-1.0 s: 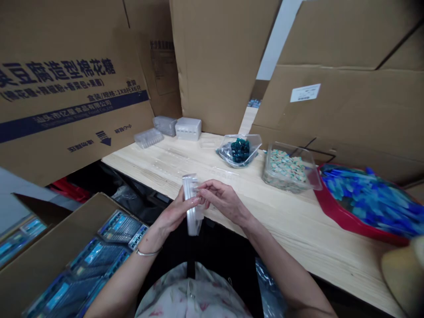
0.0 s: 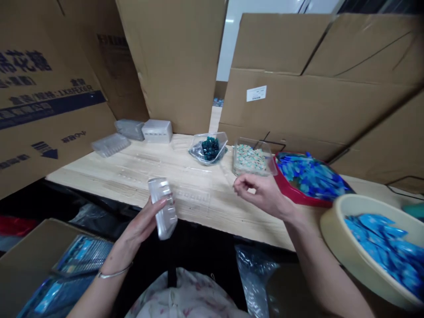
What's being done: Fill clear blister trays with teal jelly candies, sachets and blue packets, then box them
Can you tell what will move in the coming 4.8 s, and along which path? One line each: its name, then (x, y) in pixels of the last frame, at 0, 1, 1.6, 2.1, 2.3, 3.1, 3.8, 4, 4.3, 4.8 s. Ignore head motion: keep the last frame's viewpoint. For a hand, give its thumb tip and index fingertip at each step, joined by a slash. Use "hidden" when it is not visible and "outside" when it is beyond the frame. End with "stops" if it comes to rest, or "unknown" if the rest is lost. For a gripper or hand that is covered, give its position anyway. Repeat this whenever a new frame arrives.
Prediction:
stack of clear blister trays: (163, 208) (186, 209) (179, 208) (173, 211) (183, 211) (187, 214) (186, 213) (190, 212) (186, 210) (187, 210)
clear blister tray: hidden hidden (203, 202) (230, 203) (233, 209) stops
clear blister tray: hidden hidden hidden hidden hidden hidden hidden hidden (228, 202) (272, 217)
left hand: (167, 199)/(169, 192) (193, 201)/(193, 191) (184, 200)/(186, 193) (178, 202)/(180, 196) (187, 205)/(189, 195) (195, 206)/(193, 193) (194, 204)/(194, 194) (197, 207)/(195, 191) (194, 203)/(193, 194) (194, 203)/(193, 195)
right hand: (234, 188)/(233, 191) (187, 193)/(188, 196) (215, 193)/(215, 196) (224, 219)/(219, 222) (206, 208)/(203, 206) (189, 200)/(189, 202) (193, 197)/(193, 199) (193, 197)/(193, 200) (235, 199)/(233, 201) (268, 211)/(261, 210)

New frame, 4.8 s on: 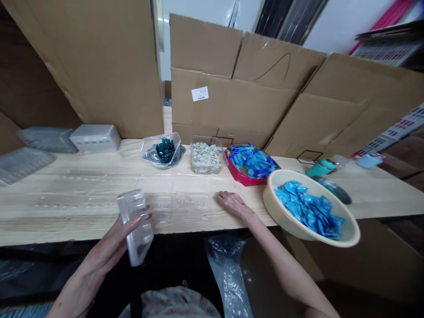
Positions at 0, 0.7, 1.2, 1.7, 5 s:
stack of clear blister trays: (136, 226) (160, 222) (159, 224) (160, 223) (99, 130)
left hand: (142, 215)/(145, 206) (169, 216)/(169, 200) (167, 215)/(166, 200) (167, 212)/(169, 204) (104, 171)/(104, 166)
right hand: (224, 200)/(219, 200) (159, 207)/(160, 209) (158, 206)/(160, 209) (160, 206)/(161, 207) (228, 205)/(219, 198)

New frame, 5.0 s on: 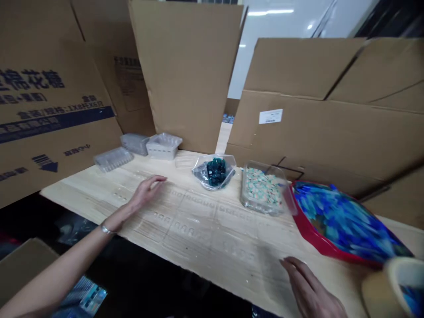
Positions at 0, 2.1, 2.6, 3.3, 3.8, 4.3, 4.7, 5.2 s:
handful of teal jelly candies: hidden (220, 165) (224, 203) (237, 228) (247, 238) stops
left hand: (163, 183)/(164, 179) (225, 166)/(222, 166) (230, 191)/(231, 195) (241, 216)/(242, 219) (253, 224)/(252, 227) (253, 227)/(253, 224) (260, 232)/(257, 228) (262, 233)/(257, 233)
right hand: (299, 287)/(281, 265) outside/(287, 300) (249, 227)/(247, 216) (255, 237)/(256, 229) (257, 237)/(257, 236) (266, 233)/(265, 232) (264, 235)/(255, 229) (267, 236)/(258, 226)

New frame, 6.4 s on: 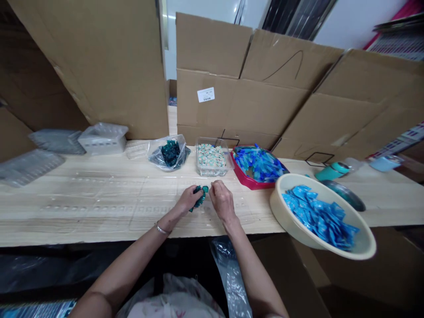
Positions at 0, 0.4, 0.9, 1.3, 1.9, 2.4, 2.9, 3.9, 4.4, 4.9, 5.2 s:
handful of teal jelly candies: (198, 197) (193, 196) (167, 199) (106, 208) (49, 240) (48, 238) (50, 226) (65, 212) (71, 207) (78, 200) (80, 197)
teal jelly candy: hidden hidden hidden (116, 190) (98, 179) (100, 185) (101, 183) (91, 185) stops
left hand: (206, 190)/(202, 194) (201, 190)/(198, 193) (176, 193)/(175, 196) (114, 193)/(121, 197) (59, 218)/(68, 221) (53, 216)/(65, 218) (51, 208)/(66, 208) (53, 196)/(76, 196) (68, 193)/(75, 193) (74, 186)/(86, 187) (79, 183)/(87, 187)
right hand: (212, 187)/(207, 188) (203, 189)/(198, 187) (178, 192)/(174, 186) (116, 190)/(113, 189) (95, 183)/(93, 181) (94, 184)/(96, 186) (99, 184)/(99, 182) (78, 190)/(81, 190) (74, 197)/(79, 193) (82, 184)/(90, 179) (85, 183)/(89, 178)

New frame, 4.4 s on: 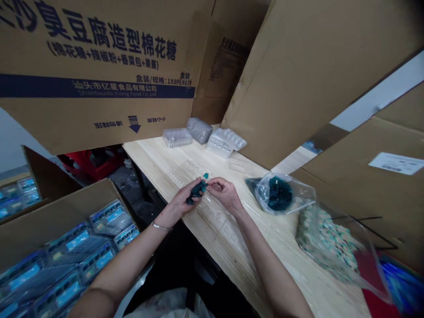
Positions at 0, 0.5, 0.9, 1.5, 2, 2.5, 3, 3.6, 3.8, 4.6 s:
handful of teal jelly candies: (197, 191) (205, 190) (206, 188) (203, 188) (206, 191) (203, 192) (201, 190) (195, 193) (194, 194) (182, 199)
teal jelly candy: hidden hidden (217, 181) (225, 179) (213, 183) (208, 183) (204, 185) (204, 183) (203, 183) (204, 173)
left hand: (202, 179)/(204, 182) (211, 179)/(212, 182) (214, 178)/(212, 182) (210, 178)/(211, 177) (215, 187)/(214, 185) (212, 188)/(211, 186) (208, 187)/(208, 185) (204, 186)/(205, 188) (205, 186)/(204, 189) (192, 186)/(192, 193)
right hand: (207, 188)/(208, 185) (215, 181)/(218, 179) (220, 183)/(220, 178) (225, 179)/(228, 176) (214, 184)/(213, 180) (211, 185)/(207, 183) (206, 187)/(205, 185) (206, 185)/(203, 182) (206, 185)/(203, 182) (201, 171)/(200, 172)

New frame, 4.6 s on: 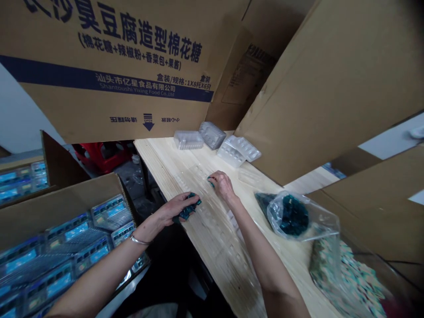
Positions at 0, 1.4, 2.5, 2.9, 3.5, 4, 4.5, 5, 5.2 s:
handful of teal jelly candies: (187, 208) (187, 200) (187, 205) (185, 206) (185, 199) (190, 203) (184, 202) (183, 198) (184, 198)
teal jelly candy: hidden (198, 189) (200, 192) (200, 190) (200, 188) (200, 188) (208, 177) (205, 175) hidden
left hand: (200, 195)/(199, 202) (196, 185)/(196, 194) (198, 193)/(199, 197) (196, 193)/(197, 197) (195, 190)/(195, 191) (202, 189)/(201, 192) (195, 189)/(198, 189) (191, 184)/(195, 186) (195, 186)/(198, 187)
right hand: (210, 179)/(208, 179) (199, 191)/(202, 185) (201, 194)/(203, 186) (201, 193)/(204, 186) (203, 189)/(206, 186) (202, 191)/(200, 189) (208, 174)/(205, 175) (206, 176)/(204, 176) (201, 177)/(198, 177)

